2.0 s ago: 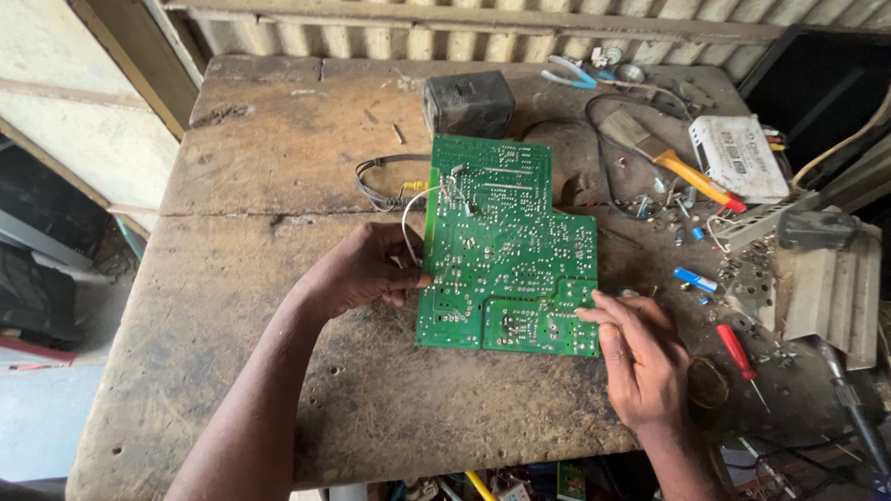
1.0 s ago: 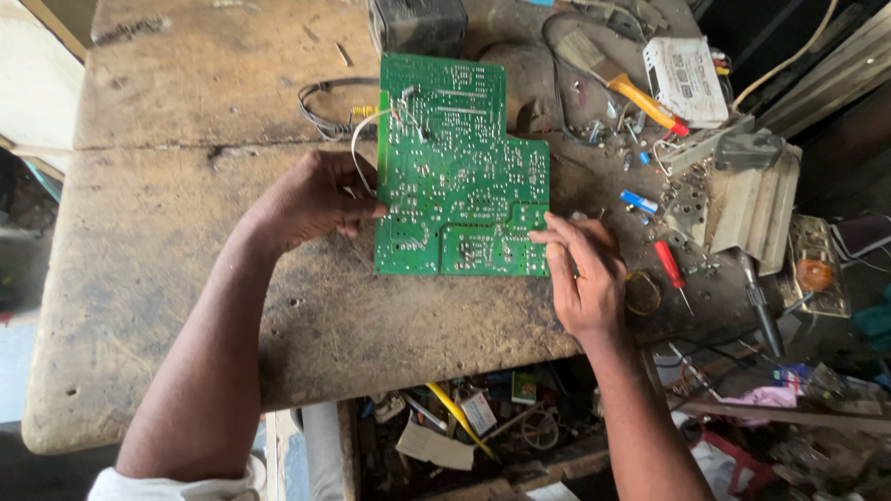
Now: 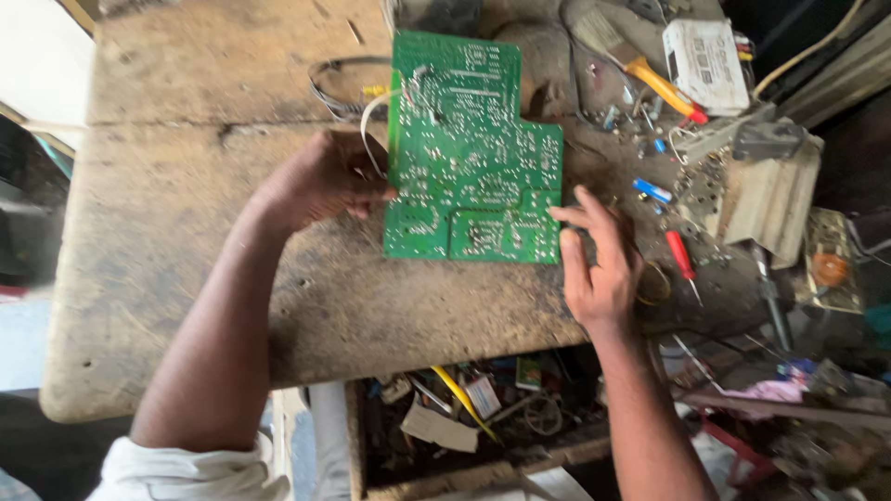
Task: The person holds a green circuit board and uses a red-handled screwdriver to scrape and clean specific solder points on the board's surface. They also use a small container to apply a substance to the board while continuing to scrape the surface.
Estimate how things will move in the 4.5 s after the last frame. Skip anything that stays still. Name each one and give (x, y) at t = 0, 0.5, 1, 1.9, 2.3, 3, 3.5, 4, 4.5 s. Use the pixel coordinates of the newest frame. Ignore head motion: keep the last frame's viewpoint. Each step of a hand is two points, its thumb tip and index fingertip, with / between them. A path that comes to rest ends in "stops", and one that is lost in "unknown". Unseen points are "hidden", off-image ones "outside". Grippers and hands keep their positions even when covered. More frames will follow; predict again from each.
green circuit board: (468, 153) (477, 166) (475, 165) (481, 164) (456, 157) (443, 154) stops
orange power plug: (830, 269) (830, 269) (830, 269) (830, 269) (830, 269) (830, 269) outside (866, 218) (847, 216)
left hand: (395, 192)/(390, 183) (411, 220)/(413, 208) (416, 202)/(416, 198) (406, 203)/(416, 175) (388, 200)/(393, 176) (389, 195)/(394, 176) (382, 199)/(384, 183) stops
right hand: (569, 230)/(581, 192) (567, 230)/(575, 197) (549, 224)/(563, 202) (607, 412)/(553, 316) outside (787, 280)/(846, 281) outside (868, 221)/(888, 190) (849, 212)/(863, 186)

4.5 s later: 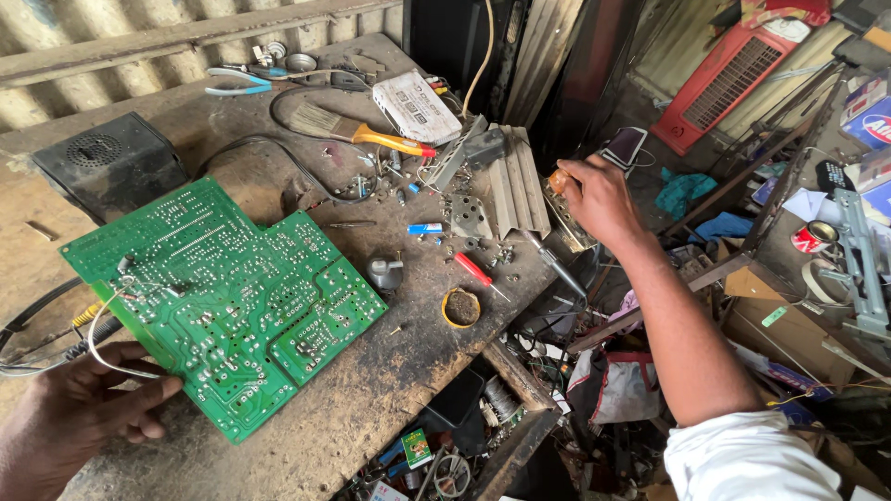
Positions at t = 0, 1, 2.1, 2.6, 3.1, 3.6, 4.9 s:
green circuit board: (226, 298) (240, 298) (249, 335) (247, 346) stops
red-handled screwdriver: (479, 273) (479, 273) (479, 273) (479, 273) (479, 273) (479, 273) (500, 302)
left hand: (175, 377)/(176, 353) (178, 379)/(185, 359) (165, 394)/(165, 378) (164, 418)/(170, 398) (155, 428)/(166, 380) (160, 419)/(160, 399) (159, 423)/(168, 394)
right hand: (560, 177)/(556, 156) (553, 202)/(579, 147) (376, 372)/(380, 354) (381, 442)/(384, 360) (436, 366)/(454, 319) (492, 274)/(502, 266) (485, 303)/(492, 289)

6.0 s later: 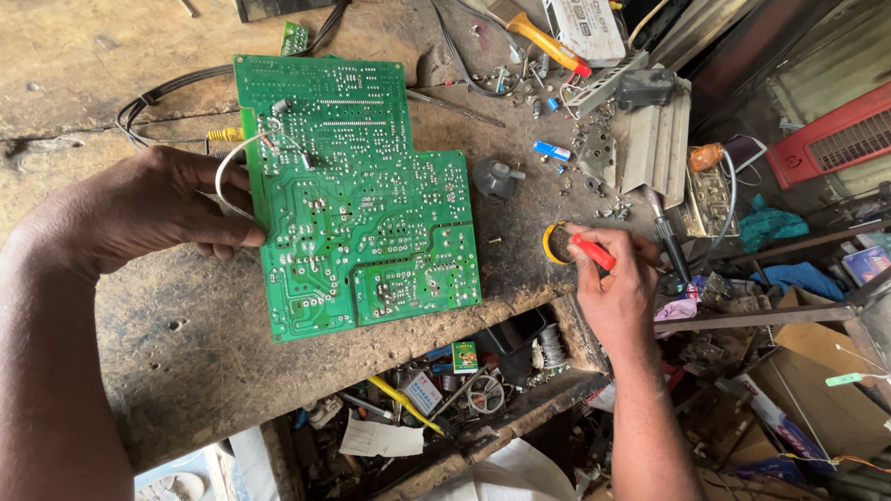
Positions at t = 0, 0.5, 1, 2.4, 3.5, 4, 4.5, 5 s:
red-handled screwdriver: (589, 249) (584, 249) (583, 251) (518, 279) (408, 264) (401, 265) (461, 260) (411, 258)
right hand: (574, 249)/(587, 241) (567, 248)/(579, 239) (568, 247)/(578, 238) (514, 286)/(518, 265) (414, 274)/(406, 258) (407, 274)/(398, 258) (452, 255)/(450, 242) (422, 271)/(408, 254)

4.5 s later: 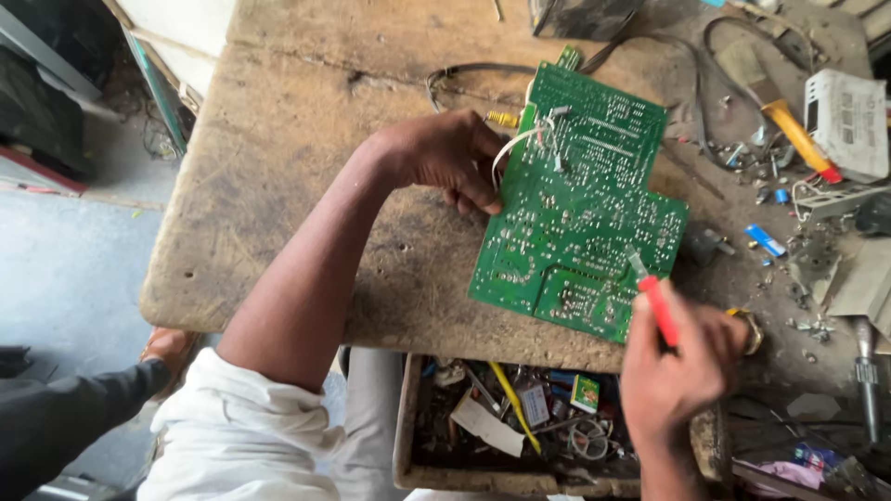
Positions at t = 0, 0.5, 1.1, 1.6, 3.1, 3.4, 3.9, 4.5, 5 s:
green circuit board: (578, 206) (578, 202) (578, 202) (577, 203) (560, 210) (575, 206) (529, 205) (516, 206) (509, 205)
red-handled screwdriver: (654, 301) (604, 279) (589, 278) (599, 292) (788, 301) stops
soldering iron: (866, 376) (866, 376) (866, 376) (866, 376) (861, 388) outside outside outside outside
left hand: (495, 208)/(506, 191) (496, 208)/(513, 187) (496, 210)/(512, 188) (496, 210)/(513, 188) (469, 203)/(469, 198) (497, 206)/(494, 199) (444, 196)/(450, 191) (432, 197)/(442, 186) (429, 201)/(439, 186)
right hand: (646, 293)/(658, 280) (609, 295)/(613, 274) (595, 295)/(598, 277) (610, 310)/(608, 291) (845, 405)/(881, 404) outside outside outside outside

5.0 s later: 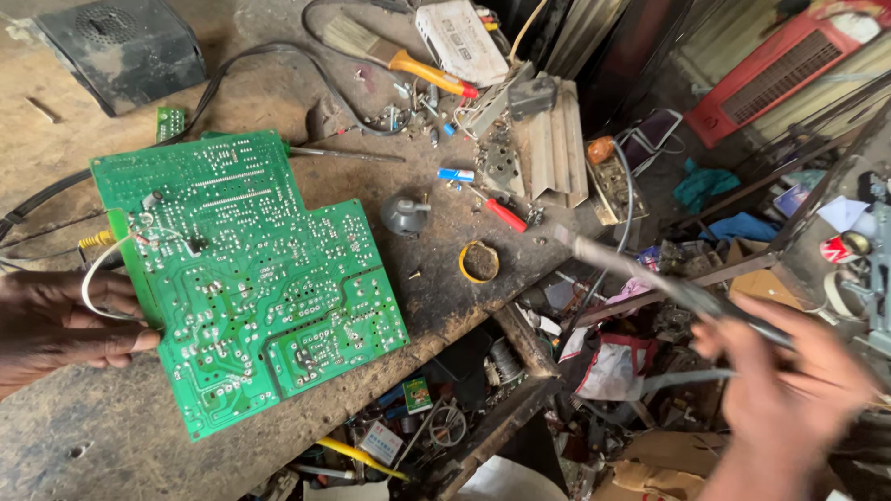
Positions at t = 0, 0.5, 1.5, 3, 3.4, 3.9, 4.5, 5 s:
green circuit board: (244, 278) (256, 275) (265, 267) (260, 285) (263, 288) (257, 292) (256, 288) (259, 283)
soldering iron: (682, 292) (605, 238) (572, 227) stops
left hand: (146, 337)/(153, 310) (151, 332)/(160, 309) (164, 331)/(167, 309) (45, 333)/(18, 313) (222, 396)/(176, 376) (232, 411)/(176, 396) (240, 414)/(182, 396) (245, 413)/(183, 389)
right hand: (735, 330)/(743, 314) (617, 253)/(627, 240) (526, 383)/(522, 356) (514, 359)/(512, 341) (522, 369)/(518, 350) (525, 373)/(517, 356) (525, 376)/(516, 356) (518, 372)/(523, 348)

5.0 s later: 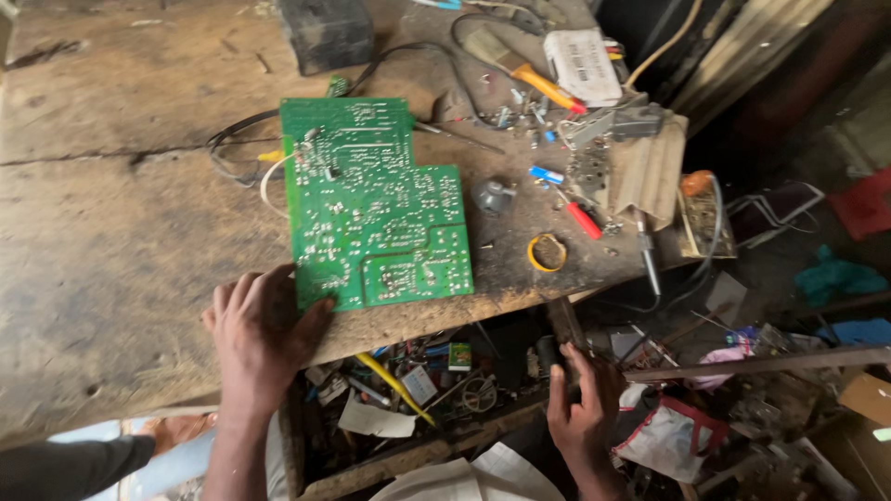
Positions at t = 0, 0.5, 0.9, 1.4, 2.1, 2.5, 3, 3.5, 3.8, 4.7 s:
green circuit board: (370, 206) (370, 206) (369, 205) (372, 196) (377, 194) stops
red-handled screwdriver: (579, 216) (579, 216) (615, 208) (499, 204) (452, 241) (432, 245) (430, 250) (432, 249) (429, 246) (436, 251)
left hand: (331, 304)/(296, 270) (332, 305)/(289, 264) (339, 302)/(296, 254) (356, 299)/(307, 252) (314, 121)/(263, 73) (314, 134)/(279, 88) stops
right hand: (558, 364)/(569, 344) (586, 238)/(602, 229) (623, 231)/(635, 218) (484, 208)/(497, 188) (426, 235)/(434, 222) (410, 245)/(429, 227) (409, 247)/(423, 235) (409, 244)/(424, 234) (408, 244)/(423, 234) (416, 245)/(431, 234)

